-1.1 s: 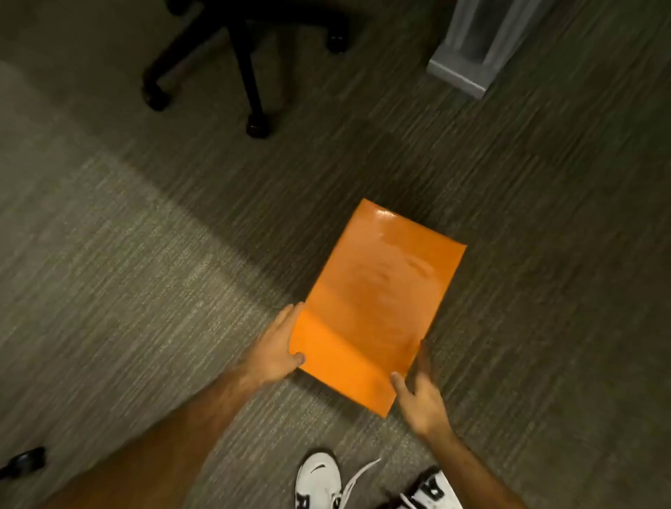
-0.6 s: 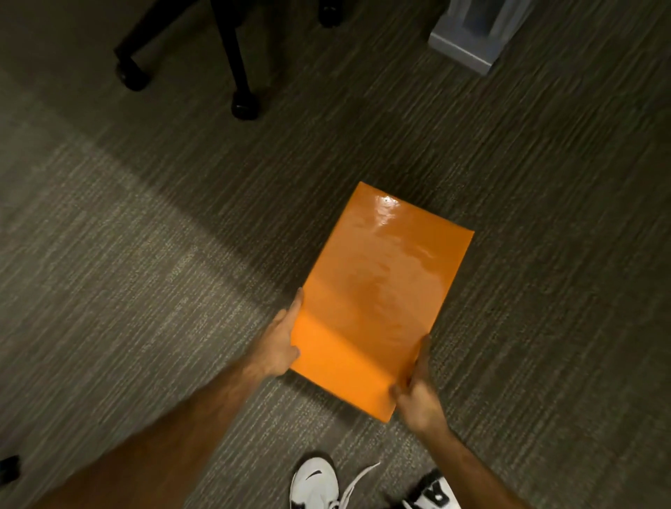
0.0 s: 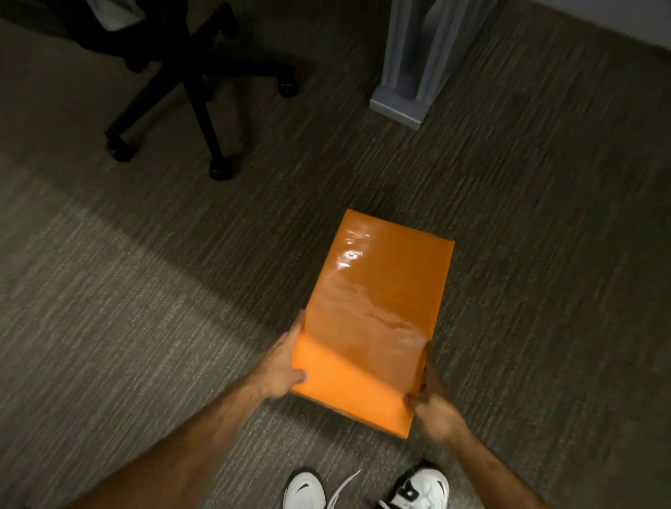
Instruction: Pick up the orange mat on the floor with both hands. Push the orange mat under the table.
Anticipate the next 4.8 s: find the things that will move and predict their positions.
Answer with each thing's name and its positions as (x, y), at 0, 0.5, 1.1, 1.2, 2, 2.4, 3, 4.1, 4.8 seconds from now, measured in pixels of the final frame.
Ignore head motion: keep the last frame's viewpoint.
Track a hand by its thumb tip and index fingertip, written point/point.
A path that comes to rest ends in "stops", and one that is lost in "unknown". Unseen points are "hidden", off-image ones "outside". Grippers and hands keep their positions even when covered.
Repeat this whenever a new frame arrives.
orange box-shaped mat: (374, 318) (386, 336) (396, 341) (400, 342) (485, 216) (476, 195) (468, 198) (470, 160) (469, 131)
left hand: (306, 377)/(299, 307) (326, 396)/(316, 344) (337, 399)/(331, 344) (342, 400)/(335, 345) (413, 263)/(404, 212) (421, 226)/(421, 186) (433, 255)/(441, 210) (435, 213)/(446, 170) (440, 179)/(447, 138)
right hand: (406, 400)/(429, 343) (407, 403)/(434, 369) (418, 406)/(434, 378) (426, 409)/(440, 380) (510, 287)/(532, 260) (490, 249)/(518, 229) (444, 260)/(477, 230) (443, 225)/(480, 189) (448, 191)/(479, 155)

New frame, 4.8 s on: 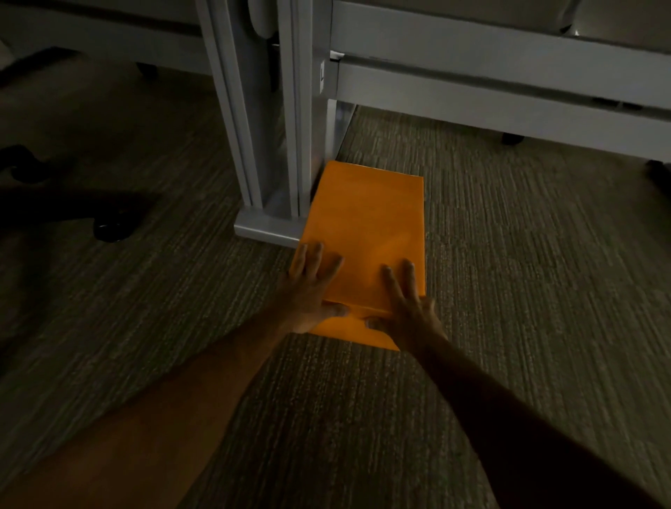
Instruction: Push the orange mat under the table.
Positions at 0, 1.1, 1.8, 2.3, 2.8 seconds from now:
left hand: (347, 312)/(340, 255) (334, 320)/(329, 260) (337, 301)/(328, 261) (339, 295)/(328, 256) (336, 298)/(325, 261)
right hand: (365, 326)/(388, 268) (351, 331)/(378, 273) (365, 316)/(376, 274) (363, 323)/(375, 275) (443, 350)/(441, 304)

